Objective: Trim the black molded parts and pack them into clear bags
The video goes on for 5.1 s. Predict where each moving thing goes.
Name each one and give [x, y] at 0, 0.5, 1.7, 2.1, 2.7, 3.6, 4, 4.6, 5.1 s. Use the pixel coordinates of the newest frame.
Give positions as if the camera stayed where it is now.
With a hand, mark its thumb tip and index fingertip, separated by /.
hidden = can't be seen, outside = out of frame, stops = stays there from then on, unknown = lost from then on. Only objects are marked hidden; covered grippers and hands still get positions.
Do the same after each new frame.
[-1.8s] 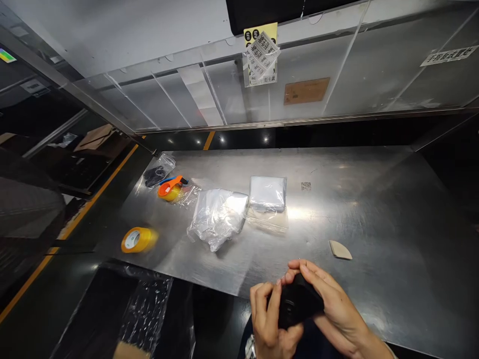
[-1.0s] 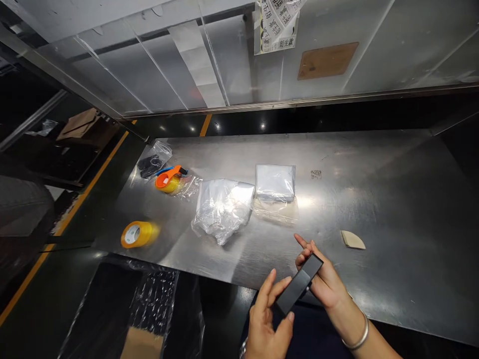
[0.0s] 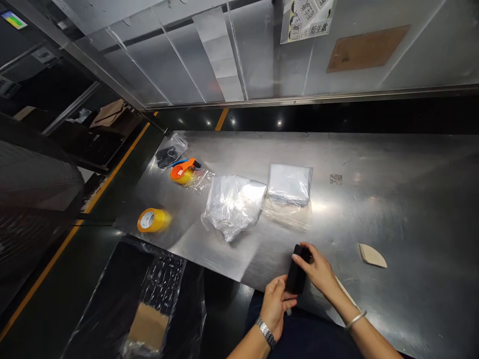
black molded plastic shell: [298, 269] [290, 261] stops
small clear plastic bag: hidden hidden [237, 217] [246, 214] [266, 241] [276, 256] [265, 255] [284, 247] [280, 242]
left hand: [284, 275]/[290, 276] [272, 239]/[274, 232] [223, 212]/[224, 212] unknown
right hand: [294, 254]/[298, 244] [284, 229]/[286, 226] [241, 211]/[243, 213] [258, 207]/[255, 212] [268, 234]/[272, 235] [286, 246]/[283, 245] [273, 260]/[273, 262] [284, 243]/[285, 253] [279, 245]/[282, 252]

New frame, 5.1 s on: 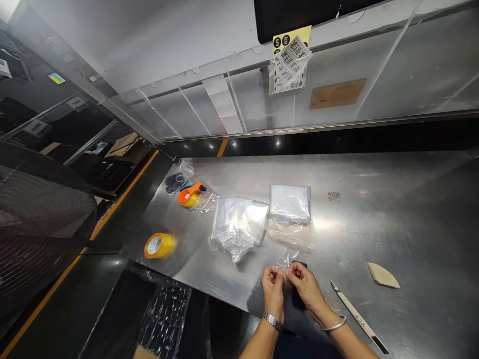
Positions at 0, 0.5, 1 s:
black molded plastic shell: [299, 286] [302, 287] [317, 292]
right hand: [284, 266]/[288, 274] [304, 291]/[309, 297] [329, 302]/[328, 301]

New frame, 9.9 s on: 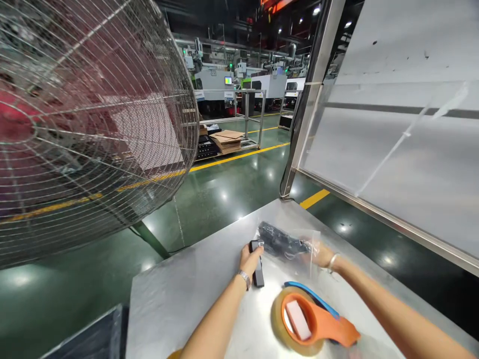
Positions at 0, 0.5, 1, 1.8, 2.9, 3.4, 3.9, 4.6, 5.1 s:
black molded plastic shell: [257, 263] [255, 264] outside hidden hidden hidden hidden hidden hidden
pair of black molded shells tied with string: [290, 245] [362, 259] hidden hidden hidden hidden hidden hidden hidden
left hand: [260, 244]/[260, 246] [256, 242]/[258, 246] outside unknown
right hand: [290, 243]/[290, 244] [398, 258]/[375, 253] unknown

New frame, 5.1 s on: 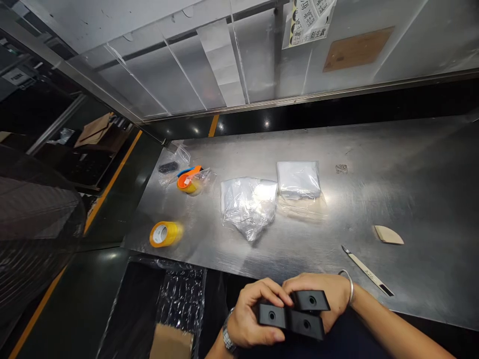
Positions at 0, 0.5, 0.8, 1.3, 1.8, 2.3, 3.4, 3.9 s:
black molded plastic shell: [272, 315] [270, 309] [269, 309] [270, 305] [270, 312] [271, 305] [271, 295] [273, 302]
pair of black molded shells tied with string: [308, 312] [306, 307] [305, 305] [305, 299] [309, 299] [307, 299] [298, 288] [300, 300]
left hand: [286, 350]/[283, 308] [284, 340]/[283, 302] [284, 338]/[283, 302] [283, 329]/[281, 295] [289, 333]/[286, 302] [283, 325]/[285, 310] [276, 309]/[303, 298] [275, 311]/[307, 320]
right hand: [329, 354]/[288, 309] [328, 354]/[291, 306] [328, 353]/[290, 305] [326, 346]/[288, 304] [328, 347]/[286, 303] [327, 348]/[287, 303] [315, 330]/[287, 297] [318, 339]/[291, 302]

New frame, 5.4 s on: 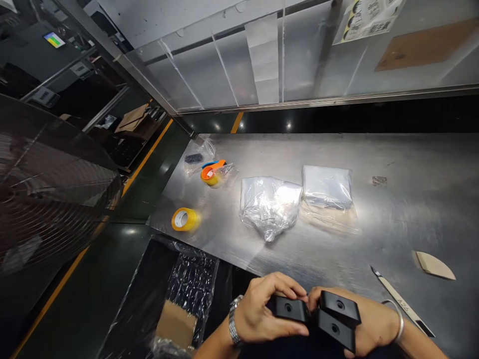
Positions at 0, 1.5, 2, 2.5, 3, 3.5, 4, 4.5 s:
black molded plastic shell: [289, 308] hidden hidden hidden [219, 205] [252, 252] [274, 293] [276, 299]
pair of black molded shells tied with string: [338, 319] [233, 151] [207, 149] [204, 153] [222, 187] [264, 228] [285, 259] [286, 263]
right hand: outside/[316, 315] [233, 155]/[236, 151] [210, 149]/[211, 146] [207, 153]/[209, 149] [231, 198]/[222, 177] [276, 256]/[273, 222] [301, 296]/[296, 253] [304, 301]/[295, 256]

